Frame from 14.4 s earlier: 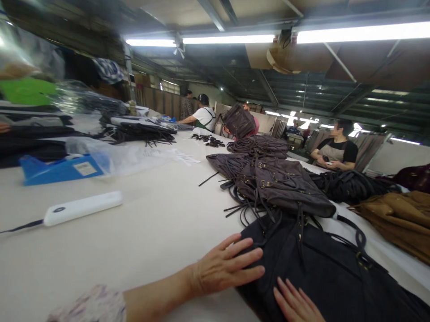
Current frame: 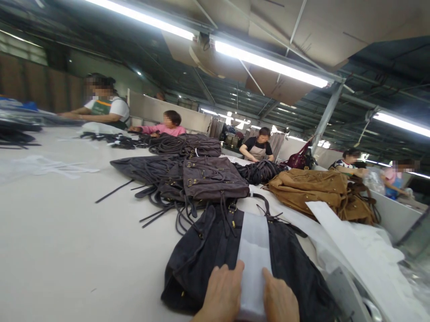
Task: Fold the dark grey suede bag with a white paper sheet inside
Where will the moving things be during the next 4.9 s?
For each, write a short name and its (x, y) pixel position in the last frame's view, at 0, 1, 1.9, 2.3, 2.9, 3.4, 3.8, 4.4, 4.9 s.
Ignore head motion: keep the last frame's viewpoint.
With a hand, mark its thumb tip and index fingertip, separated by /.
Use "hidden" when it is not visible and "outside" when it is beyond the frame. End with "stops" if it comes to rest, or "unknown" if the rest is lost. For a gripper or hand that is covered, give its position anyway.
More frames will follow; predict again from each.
dark grey suede bag: (247, 267) (235, 257) stops
white paper sheet: (253, 259) (258, 254) (258, 255) (256, 258) (255, 254) stops
piece of clear tape: hidden hidden outside (298, 307) (262, 248) stops
left hand: (231, 288)/(242, 266) (256, 269)/(258, 273) (259, 274)/(262, 262) (261, 283)/(263, 266) (267, 274)/(266, 256) (266, 275)/(266, 262) stops
right hand: (274, 281)/(263, 274) (394, 303)/(393, 321) outside (298, 295)/(302, 308) (265, 245)/(266, 250) (266, 242)/(268, 244) (266, 237)/(274, 242) (271, 228)/(271, 240) (265, 252)/(270, 245)

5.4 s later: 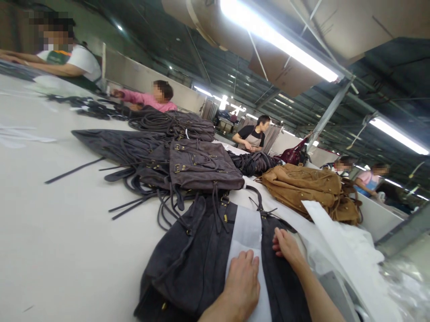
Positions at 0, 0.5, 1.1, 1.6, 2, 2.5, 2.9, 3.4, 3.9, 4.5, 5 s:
white paper sheet: (246, 250) (249, 255) (251, 257) (252, 257) (249, 265) (246, 256) (246, 256) (246, 255) (248, 256) (248, 256) (247, 251)
piece of clear tape: hidden hidden hidden outside outside (232, 247) (232, 248) (234, 243) stops
left hand: (258, 279)/(259, 259) (253, 267)/(257, 265) (245, 267)/(248, 270) (244, 270)/(249, 273) (243, 292)/(247, 280) (250, 293)/(249, 294) (249, 303)/(249, 279) (251, 304)/(247, 283) (248, 302)/(244, 287) (249, 294)/(247, 273) (256, 273)/(255, 266)
right hand: (276, 230)/(275, 240) outside outside outside unknown

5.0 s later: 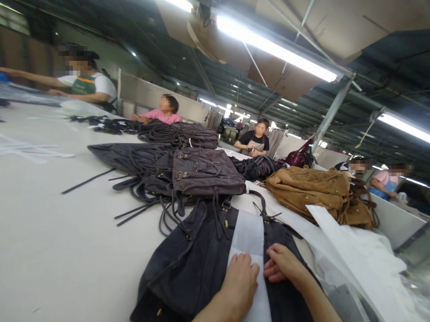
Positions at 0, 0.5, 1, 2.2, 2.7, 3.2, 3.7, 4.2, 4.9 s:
right hand: (268, 248)/(266, 253) (263, 241)/(265, 247) (269, 234)/(268, 244) (265, 239)/(264, 246) (265, 240)/(265, 245) unknown

